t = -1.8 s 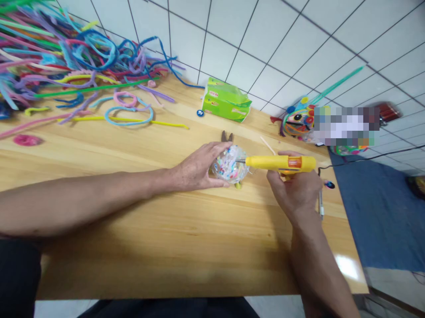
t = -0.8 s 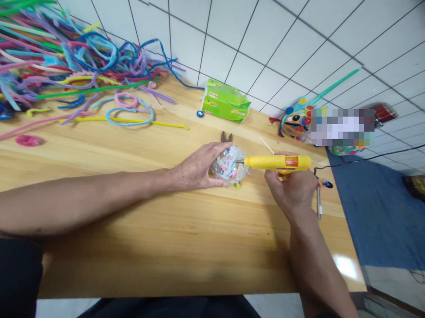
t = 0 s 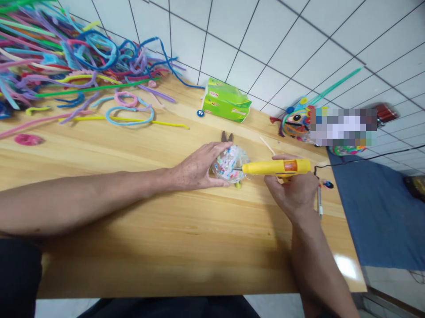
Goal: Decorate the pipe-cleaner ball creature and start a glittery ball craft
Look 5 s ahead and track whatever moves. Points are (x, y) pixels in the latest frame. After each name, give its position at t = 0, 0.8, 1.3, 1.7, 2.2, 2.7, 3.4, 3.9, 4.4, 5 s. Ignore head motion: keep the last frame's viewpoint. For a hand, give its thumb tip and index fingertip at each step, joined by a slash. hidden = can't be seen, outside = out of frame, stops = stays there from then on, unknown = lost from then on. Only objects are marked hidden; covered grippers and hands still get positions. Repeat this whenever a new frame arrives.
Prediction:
yellow hot glue gun: (277, 168) (278, 167) (278, 166) (279, 162) (279, 161) (279, 162) (284, 157) (290, 137) (288, 143) (288, 143)
left hand: (226, 186)/(237, 146) (227, 186)/(236, 146) (227, 186)/(236, 145) (226, 186)/(236, 145) (227, 186)/(236, 145) (227, 185)/(236, 145) (226, 185)/(237, 145) (227, 186)/(233, 141) (225, 164)/(226, 129) (113, 117)/(121, 124)
right hand: (269, 172)/(269, 162) (270, 172)/(270, 162) (270, 171)/(270, 161) (272, 168)/(272, 157) (273, 168)/(272, 155) (272, 168)/(271, 156) (273, 162)/(276, 167) (284, 146)/(287, 144) unknown

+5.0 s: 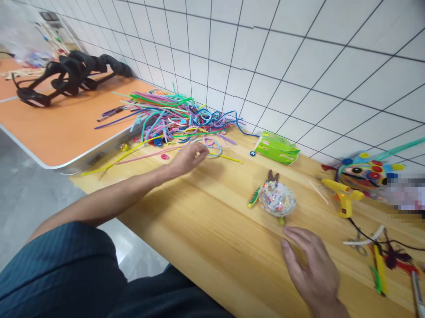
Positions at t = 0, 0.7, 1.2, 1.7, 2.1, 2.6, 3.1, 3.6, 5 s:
light purple pipe cleaner: hidden hidden (189, 85) (227, 108) (231, 143) (237, 168) (283, 189) (419, 230) (326, 268)
green pipe cleaner: hidden hidden hidden (213, 149) (231, 159) stops
left hand: (208, 152)/(207, 156) (179, 128)/(180, 129) (186, 89)/(183, 99) (221, 120)/(217, 124) (236, 158)/(229, 161) (247, 124)/(246, 136) (306, 115)/(299, 143) (337, 142)/(312, 150) (242, 239)/(231, 240)
right hand: (284, 239)/(282, 232) (274, 233)/(270, 229) (274, 231)/(270, 229) (273, 229)/(269, 226) (222, 176)/(222, 171) (234, 204)/(229, 203) (262, 250)/(261, 252) (334, 218)/(328, 218) (409, 241)/(412, 254)

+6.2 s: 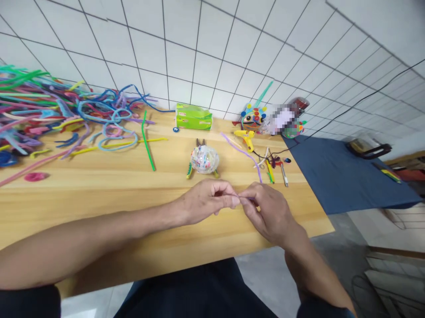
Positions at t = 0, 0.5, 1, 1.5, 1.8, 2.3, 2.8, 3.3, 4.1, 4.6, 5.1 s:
light purple pipe cleaner: (256, 166) (239, 192) (258, 192) (239, 185) (251, 180) (234, 162) (232, 129) (214, 119) (204, 123) (207, 121) (203, 127)
left hand: (243, 202)/(233, 205) (231, 205)/(225, 211) (226, 209)/(221, 212) (228, 193)/(223, 198) (227, 199)/(222, 203) (226, 196)/(217, 201) (215, 182)/(211, 191) (196, 154)/(197, 149) (200, 157)/(201, 149) (204, 159)/(202, 150) (208, 162)/(202, 151)
right hand: (243, 198)/(241, 202) (242, 193)/(241, 196) (260, 189)/(265, 193) (242, 197)/(239, 196) (227, 188)/(223, 190) (223, 186)/(224, 188) (225, 177)/(225, 178) (214, 154)/(217, 154) (205, 154)/(205, 154) (205, 156)/(204, 154) (204, 159)/(206, 154)

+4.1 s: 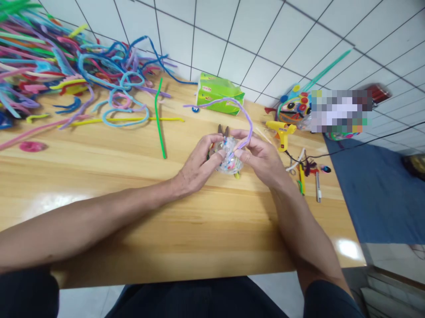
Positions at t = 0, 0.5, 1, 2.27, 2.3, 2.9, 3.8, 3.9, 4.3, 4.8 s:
glittery clear plastic ball: (228, 156) (228, 157) (228, 157) (228, 159) (228, 159) (229, 161) stops
light purple pipe cleaner: (239, 105) (243, 103) (235, 112) (247, 121) (247, 121) (246, 122) (248, 123) stops
left hand: (224, 153)/(225, 142) (228, 157)/(226, 143) (232, 161)/(226, 144) (230, 171)/(232, 145) (231, 171)/(232, 145) (228, 173)/(232, 147) (227, 179)/(234, 153) (227, 179)/(235, 154) (226, 180)/(235, 154) (231, 174)/(230, 153)
right hand: (232, 152)/(230, 150) (230, 154)/(229, 149) (228, 157)/(232, 150) (231, 154)/(232, 146) (231, 154)/(232, 146) (233, 155)/(235, 149) (236, 158)/(239, 155) (235, 158)/(239, 155) (234, 159)/(235, 152) (233, 159)/(233, 152)

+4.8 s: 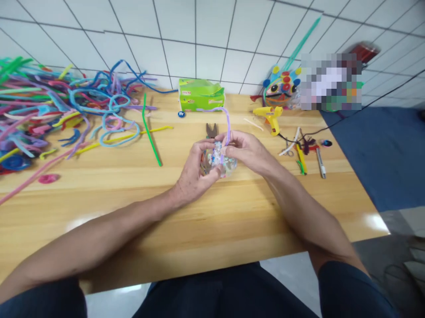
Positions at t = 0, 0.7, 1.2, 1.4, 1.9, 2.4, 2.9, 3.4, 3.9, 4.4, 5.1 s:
light purple pipe cleaner: (227, 115) (240, 104) (228, 116) (230, 115) (229, 113) (225, 121) (230, 109) (228, 114) stops
left hand: (221, 167)/(216, 148) (220, 167)/(216, 148) (221, 170)/(218, 150) (219, 168)/(218, 150) (222, 170)/(218, 151) (221, 168)/(217, 149) (224, 167)/(220, 143) (222, 169)/(220, 144) (222, 170)/(221, 145) (222, 167)/(223, 143) (224, 182)/(230, 142)

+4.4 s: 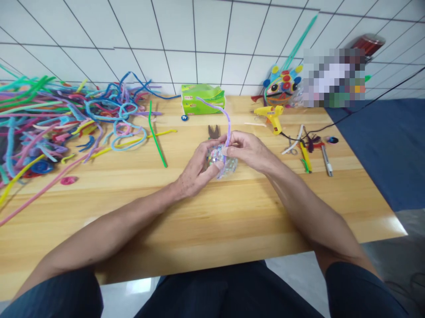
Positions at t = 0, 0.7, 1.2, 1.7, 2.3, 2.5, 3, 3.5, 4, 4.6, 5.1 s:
light purple pipe cleaner: (226, 115) (229, 115) (234, 110) (231, 111) (234, 110) (234, 111) (229, 112) stops
left hand: (222, 166)/(224, 144) (225, 181)/(230, 142) (224, 177)/(226, 143) (225, 178)/(228, 144) (226, 176)/(228, 144) (227, 175)/(228, 145) (227, 176)/(228, 147) (227, 176)/(229, 146) (227, 173)/(229, 146) (227, 178)/(227, 144) (227, 179)/(227, 143)
right hand: (222, 153)/(224, 150) (225, 151)/(226, 148) (226, 151)/(226, 146) (225, 150)/(227, 147) (227, 148)/(233, 149) (227, 150)/(232, 149) (225, 153)/(230, 150) stops

